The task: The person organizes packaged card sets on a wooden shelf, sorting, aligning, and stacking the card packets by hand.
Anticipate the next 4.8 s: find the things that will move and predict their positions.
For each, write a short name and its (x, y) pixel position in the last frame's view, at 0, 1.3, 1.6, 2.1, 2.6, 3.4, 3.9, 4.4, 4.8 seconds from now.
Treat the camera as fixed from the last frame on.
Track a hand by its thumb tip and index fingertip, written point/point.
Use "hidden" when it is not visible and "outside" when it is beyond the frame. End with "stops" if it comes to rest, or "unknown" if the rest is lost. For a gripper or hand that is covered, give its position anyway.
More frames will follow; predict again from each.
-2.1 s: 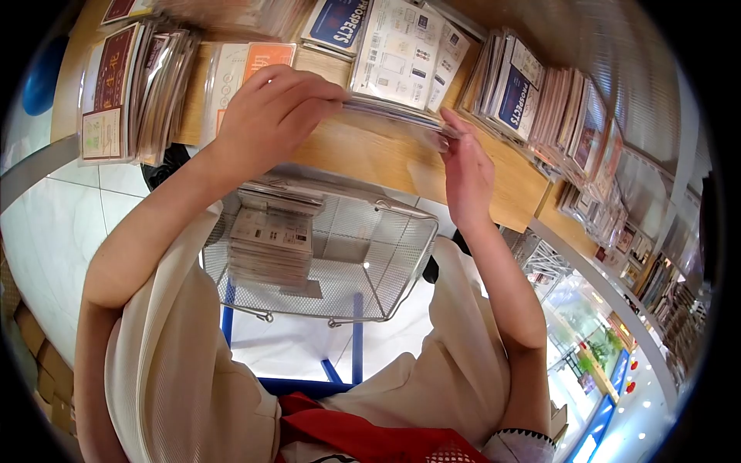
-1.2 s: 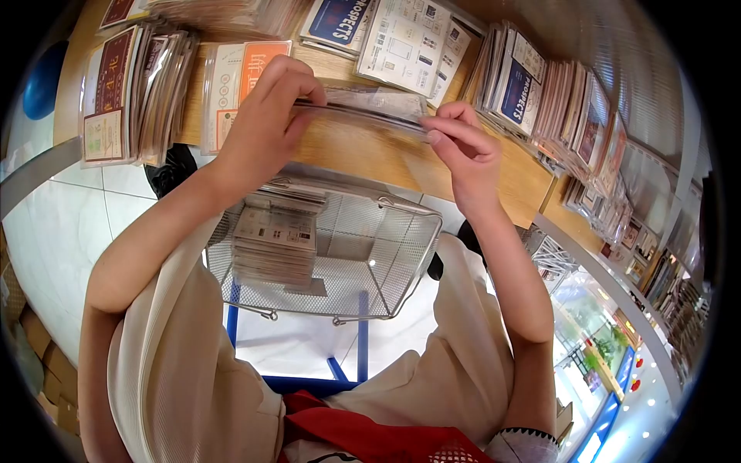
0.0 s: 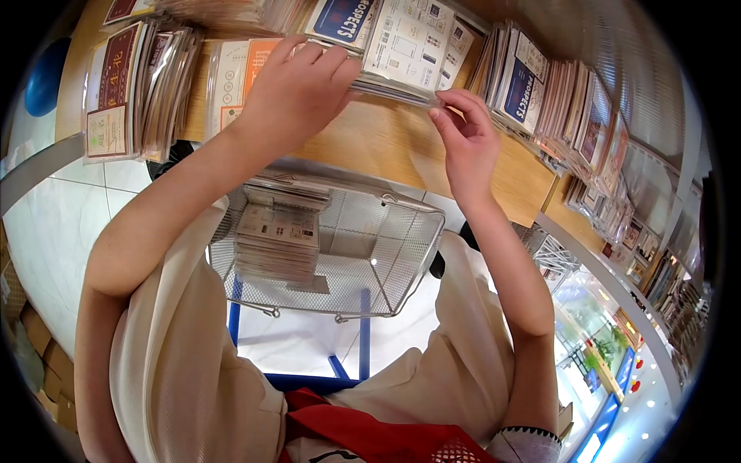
bunch of blue-and-white PROSPECTS card packets: (382, 89) (403, 90) (414, 94) (410, 93) (383, 143) (366, 135) (363, 136) (359, 139) (355, 140)
left hand: (340, 90)/(352, 66) (368, 86)/(406, 66) (366, 89)/(401, 73) (387, 123)/(394, 99) (375, 138)/(382, 77) (343, 115)/(369, 71) (343, 114)/(367, 69) (346, 85)/(357, 69) (355, 74)/(360, 72)
right hand: (431, 112)/(439, 95) (432, 104)/(435, 83) (430, 107)/(433, 89) (413, 96)/(446, 71) (416, 101)/(445, 69) (402, 98)/(389, 81) (395, 98)/(392, 75) (391, 104)/(388, 75) (392, 104)/(392, 75)

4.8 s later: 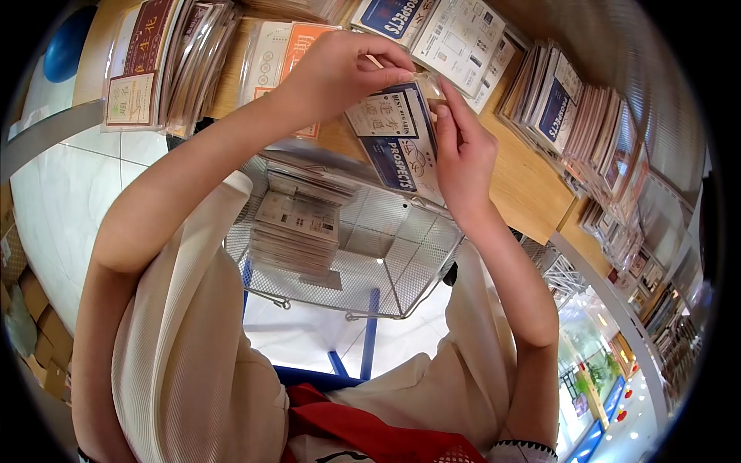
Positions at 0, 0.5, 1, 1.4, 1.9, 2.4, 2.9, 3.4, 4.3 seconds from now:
bunch of blue-and-white PROSPECTS card packets: (396, 139) (393, 140) (388, 140) (386, 142) (387, 141) (390, 141) (389, 140) (378, 135) (389, 129)
left hand: (404, 72)/(407, 71) (404, 81)/(404, 77) (400, 80)/(397, 77) (390, 84)/(390, 83) (386, 85)/(386, 84) (387, 84)/(387, 81) (384, 83)/(385, 81) (373, 84)/(376, 75) (365, 103)/(379, 58)
right hand: (437, 108)/(440, 79) (434, 110)/(436, 80) (432, 108)/(430, 81) (421, 111)/(419, 86) (418, 101)/(422, 93) (419, 99)/(423, 99) (418, 100)/(420, 90) (408, 118)/(403, 86) (446, 156)/(447, 136)

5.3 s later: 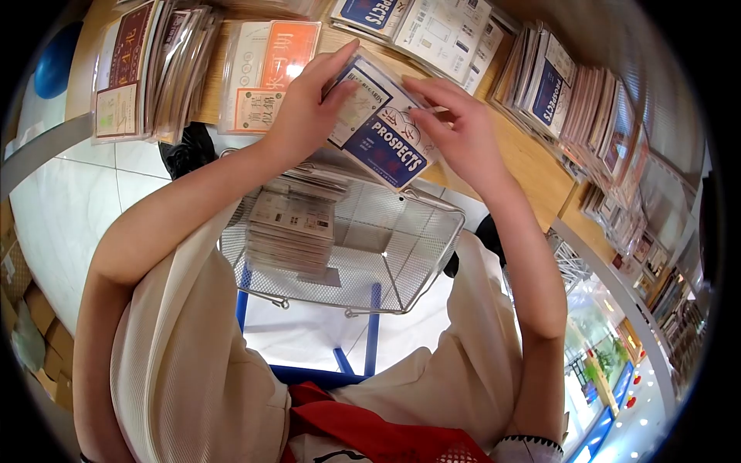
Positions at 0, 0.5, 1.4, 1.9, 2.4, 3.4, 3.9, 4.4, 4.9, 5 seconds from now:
bunch of blue-and-white PROSPECTS card packets: (380, 120) (376, 119) (373, 136) (380, 128) (380, 121) (371, 120) (365, 119) (369, 118) (386, 105) (387, 104)
left hand: (354, 85)/(355, 42) (345, 81)/(350, 48) (364, 82)/(374, 85) (370, 77)/(374, 66) (354, 75)/(371, 57) (348, 70)/(366, 51) (345, 67)/(351, 49) (347, 74)/(354, 62) (328, 49)/(336, 41) (325, 50)/(331, 36)
right hand: (416, 110)/(405, 84) (410, 106)/(399, 82) (421, 127)/(413, 108) (421, 122)/(418, 100) (418, 116)/(417, 91) (411, 114)/(406, 86) (405, 115)/(396, 91) (406, 103)/(401, 84) (470, 90)/(453, 72) (453, 96)/(447, 73)

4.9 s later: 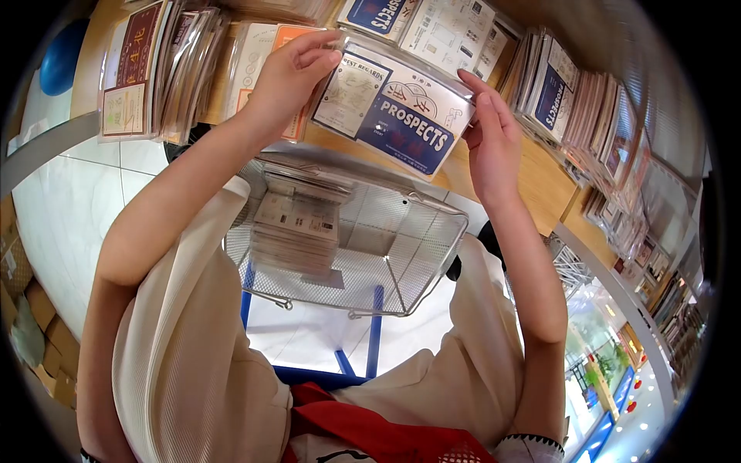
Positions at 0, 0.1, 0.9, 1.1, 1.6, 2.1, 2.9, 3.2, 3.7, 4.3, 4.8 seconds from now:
bunch of blue-and-white PROSPECTS card packets: (391, 109) (392, 108) (386, 103) (385, 105) (381, 113) (385, 106) (380, 140) (382, 142) (377, 139) (387, 117) (387, 117)
left hand: (335, 53)/(343, 45) (333, 54)/(338, 40) (334, 62)/(342, 56) (337, 71)/(341, 71) (325, 96)/(336, 83) (331, 94)/(338, 81) (340, 105)/(353, 86) (335, 160)/(368, 92) (334, 162)/(367, 92) (320, 88)/(327, 59) (335, 78)/(346, 59)
right hand: (474, 95)/(458, 77) (458, 101)/(451, 78) (439, 134)/(438, 125) (432, 144)/(436, 142) (418, 148)/(416, 133) (424, 130)/(428, 127) (434, 117)/(435, 114) (433, 116)/(434, 113) (393, 176)/(402, 104) (403, 152)/(395, 95) (402, 151)/(395, 94)

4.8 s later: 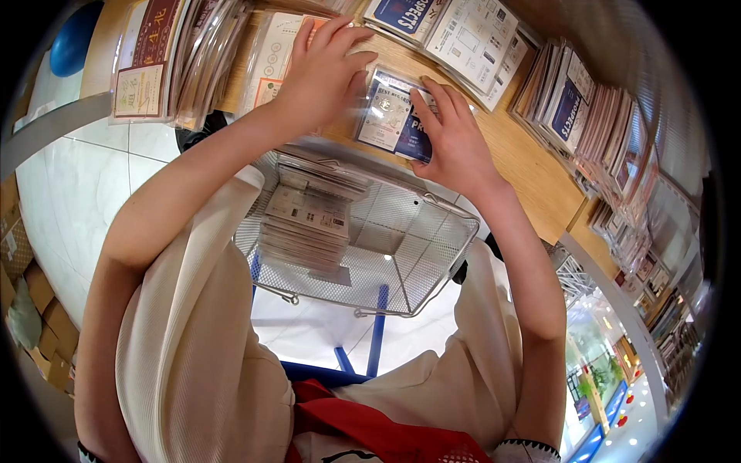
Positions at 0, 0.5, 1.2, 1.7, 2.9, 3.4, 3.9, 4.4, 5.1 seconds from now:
bunch of blue-and-white PROSPECTS card packets: (408, 117) (406, 116) (406, 118) (410, 123) (402, 125) (425, 138) (423, 135) (427, 142) (414, 140)
left hand: (358, 74)/(371, 56) (361, 63)/(363, 60) (364, 89)/(382, 62) (354, 101)/(382, 70) (375, 81)/(381, 70) (423, 115)/(429, 100) (424, 115)/(427, 98) (440, 109)/(438, 93) (433, 103)/(422, 108)
right hand: (420, 152)/(418, 95) (420, 152)/(417, 96) (419, 153)/(418, 95) (424, 162)/(422, 102) (422, 161)/(420, 97) (411, 162)/(459, 98) (404, 158)/(460, 99) (407, 160)/(459, 100) (400, 168)/(441, 109)

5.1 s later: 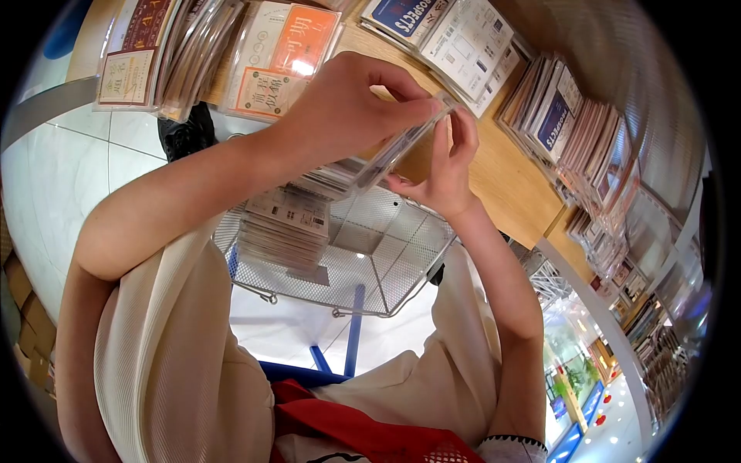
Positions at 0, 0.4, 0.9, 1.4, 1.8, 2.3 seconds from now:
bunch of blue-and-white PROSPECTS card packets: (404, 144) (418, 109) (422, 101) (392, 97) (395, 104) (459, 24)
left hand: (429, 109)/(416, 112) (429, 119)/(435, 76) (414, 115)/(435, 65) (371, 69)/(395, 30) (369, 92)/(378, 52) (380, 56)/(396, 51)
right hand: (386, 170)/(433, 115) (389, 159)/(439, 98) (386, 151)/(452, 94) (399, 139)/(415, 81) (399, 144)/(415, 88) (420, 11)/(449, 21)

